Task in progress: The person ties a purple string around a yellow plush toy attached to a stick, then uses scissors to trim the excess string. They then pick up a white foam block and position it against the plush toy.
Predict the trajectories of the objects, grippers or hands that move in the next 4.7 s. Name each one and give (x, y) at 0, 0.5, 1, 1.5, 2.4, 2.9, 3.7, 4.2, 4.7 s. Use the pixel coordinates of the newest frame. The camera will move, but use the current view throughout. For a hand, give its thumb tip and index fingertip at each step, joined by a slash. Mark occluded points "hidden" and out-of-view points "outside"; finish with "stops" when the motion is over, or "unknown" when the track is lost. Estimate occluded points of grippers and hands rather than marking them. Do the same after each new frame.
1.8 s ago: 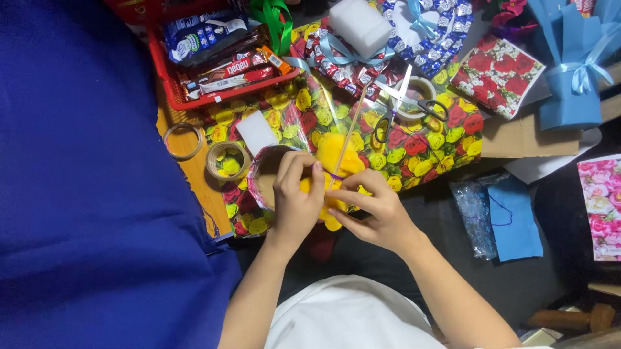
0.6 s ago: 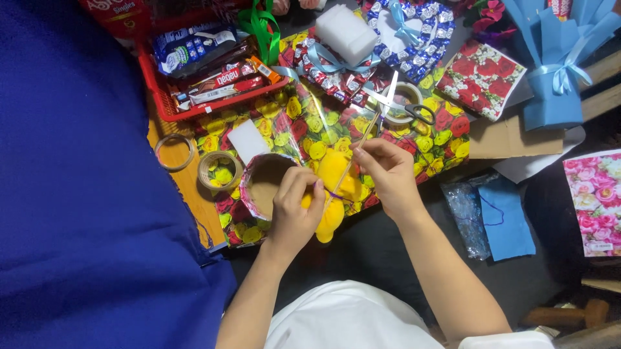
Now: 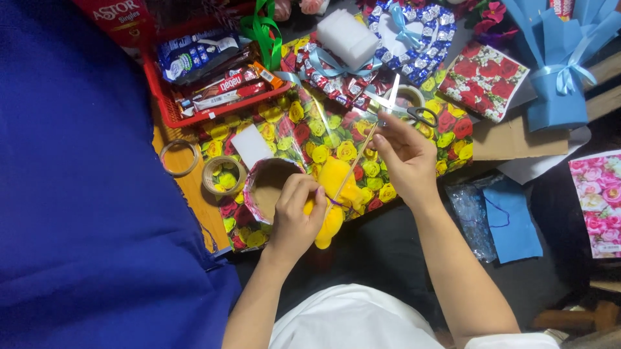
yellow Pikachu plush toy on a wooden stick: (334, 199) (335, 198) (322, 188) (330, 203) (334, 231) (320, 196) (314, 188) (293, 185) (306, 193)
purple string: (336, 203) (336, 202) (321, 189) (325, 200) (343, 202) (322, 191) (306, 182) (289, 176) (306, 190)
left hand: (327, 191)/(323, 189) (328, 191)/(324, 189) (308, 173)/(306, 176) (313, 181)/(314, 189) (338, 195)/(338, 201) (300, 171)/(300, 170) (285, 160)/(292, 169) (267, 164)/(269, 165) (286, 176)/(285, 173)
right hand: (377, 138)/(380, 110) (371, 143)/(375, 119) (367, 186)/(345, 193) (352, 213)/(351, 224) (355, 218)/(353, 214) (377, 234)/(373, 235) (408, 207)/(426, 175) (509, 202)/(472, 189) (525, 195)/(486, 214)

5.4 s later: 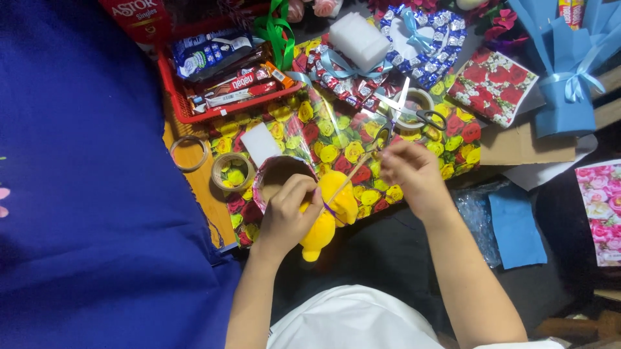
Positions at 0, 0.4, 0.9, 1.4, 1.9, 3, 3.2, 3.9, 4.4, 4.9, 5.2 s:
yellow Pikachu plush toy on a wooden stick: (327, 211) (328, 205) (323, 197) (330, 206) (352, 256) (333, 204) (330, 201) (334, 228) (312, 239) (320, 214) (335, 209)
purple string: (328, 207) (327, 203) (322, 195) (328, 201) (354, 237) (332, 196) (328, 193) (329, 216) (309, 227) (319, 204) (333, 199)
left hand: (322, 190)/(320, 193) (319, 182)/(317, 187) (308, 172)/(309, 179) (312, 176)/(317, 184) (349, 211)/(351, 214) (316, 174)/(317, 178) (313, 172)/(313, 175) (325, 185)/(328, 193) (316, 198)/(319, 204) (308, 176)/(312, 185) (321, 174)/(324, 182)
right hand: (386, 157)/(385, 151) (397, 173)/(395, 155) (348, 216)/(345, 240) (348, 214)/(362, 230) (356, 204)/(363, 217) (361, 223)/(365, 247) (363, 225)/(360, 247) (355, 222)/(354, 231) (479, 144)/(421, 138) (405, 187)/(386, 179) (395, 219)/(396, 237)

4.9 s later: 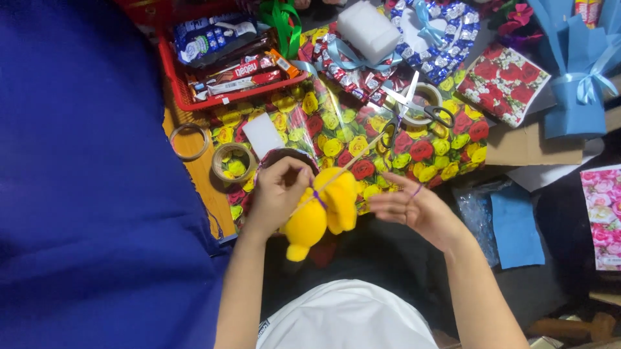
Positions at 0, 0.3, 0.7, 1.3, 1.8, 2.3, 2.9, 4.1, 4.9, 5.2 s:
yellow Pikachu plush toy on a wooden stick: (319, 207) (335, 202) (339, 189) (339, 193) (352, 261) (345, 235) (329, 197) (323, 230) (335, 203) (326, 186)
purple string: (317, 197) (332, 193) (337, 186) (332, 183) (355, 242) (355, 221) (328, 190) (316, 217) (332, 195) (321, 184)
left hand: (308, 168)/(311, 177) (322, 167)/(324, 175) (325, 161)/(325, 168) (317, 159)/(320, 167) (356, 217)/(357, 220) (345, 196)/(345, 201) (313, 168)/(311, 167) (317, 181)/(321, 192) (320, 168)/(322, 174) (305, 160)/(306, 164)
right hand: (405, 183)/(384, 174) (393, 214)/(393, 233) (367, 206)/(355, 225) (361, 212)/(376, 229) (374, 187)/(381, 199) (371, 229)/(368, 237) (395, 234)/(383, 208) (459, 150)/(425, 130) (374, 203)/(355, 198) (364, 213)/(365, 235)

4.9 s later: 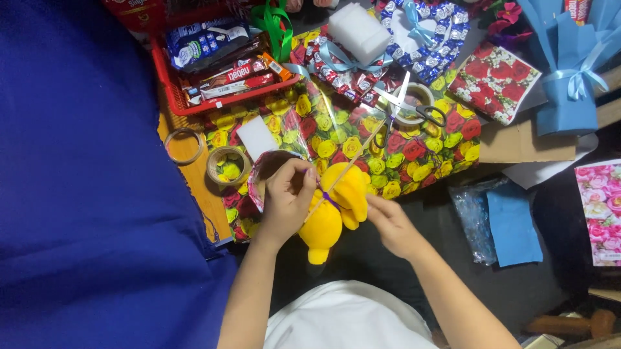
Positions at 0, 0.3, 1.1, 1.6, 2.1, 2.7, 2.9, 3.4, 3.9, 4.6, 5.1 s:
yellow Pikachu plush toy on a wooden stick: (330, 206) (320, 189) (347, 235) (350, 263) (346, 225) (347, 214) (346, 214) (346, 209) (345, 203) (343, 203) (340, 200)
purple string: (328, 198) (317, 187) (344, 226) (355, 250) (351, 211) (350, 195) (350, 194) (353, 190) (347, 187) stops
left hand: (314, 172)/(316, 177) (299, 164)/(300, 168) (339, 191)/(343, 197) (358, 224)/(360, 226) (346, 196)/(344, 197) (346, 190)/(346, 189) (343, 190)/(343, 185) (348, 200)/(349, 176) (343, 191)/(346, 179) (345, 191)/(343, 182) (341, 188)/(342, 182)
right hand: (370, 204)/(351, 200) (361, 215)/(362, 237) (365, 214)/(367, 221) (369, 208)/(350, 207) (355, 221)/(354, 206) (350, 201)/(350, 193) (351, 202)/(351, 190) (356, 199)/(359, 185) (355, 191)/(349, 183) (355, 190)/(350, 183) (352, 186)/(346, 183)

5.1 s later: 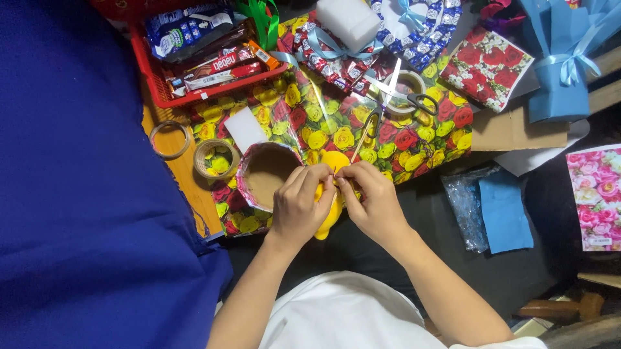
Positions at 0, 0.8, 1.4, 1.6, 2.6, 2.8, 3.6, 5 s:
yellow Pikachu plush toy on a wooden stick: (331, 192) (328, 190) (327, 191) (326, 189) (329, 176) (332, 178) (338, 182) (345, 173)
purple string: (334, 175) (334, 177) (331, 180) (329, 177) (331, 172) (333, 174) (336, 179) (355, 184)
left hand: (331, 179)/(332, 173) (337, 185)/(334, 179) (334, 186)/(327, 184) (331, 184)/(324, 183) (312, 159)/(307, 161) (316, 159)/(311, 160) (313, 158)/(311, 161) (353, 191)/(329, 143)
right hand: (342, 177)/(336, 174) (342, 180)/(335, 184) (340, 180)/(335, 181) (338, 178)/(333, 180) (351, 181)/(356, 173) (348, 180)/(354, 191) (355, 187)/(368, 221) (343, 186)/(344, 187)

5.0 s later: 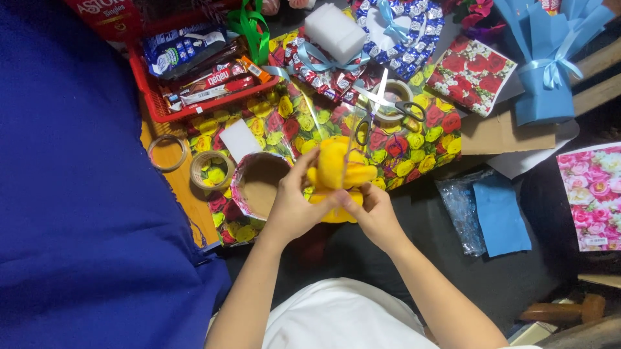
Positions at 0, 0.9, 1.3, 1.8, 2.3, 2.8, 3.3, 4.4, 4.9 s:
yellow Pikachu plush toy on a wooden stick: (339, 179) (320, 197) (313, 164) (275, 157) (281, 145) (354, 183) (353, 190) (292, 172) (302, 180)
purple string: (349, 190) (338, 149) (420, 154) (465, 140) (390, 151) (354, 188) (351, 201) (299, 179) (301, 186)
left hand: (346, 196)/(322, 151) (336, 212)/(312, 177) (325, 186)/(299, 148) (272, 179)/(283, 133) (282, 159)/(278, 131) (348, 204)/(356, 199) (308, 196)/(306, 166) (310, 189)/(284, 158) (304, 202)/(299, 174)
right hand: (336, 192)/(339, 193) (453, 150)/(452, 138) (540, 152)/(508, 122) (525, 136)/(470, 124) (409, 190)/(408, 187) (376, 207)/(344, 184) (361, 209)/(352, 199) (333, 211)/(328, 210) (358, 182)/(350, 159)

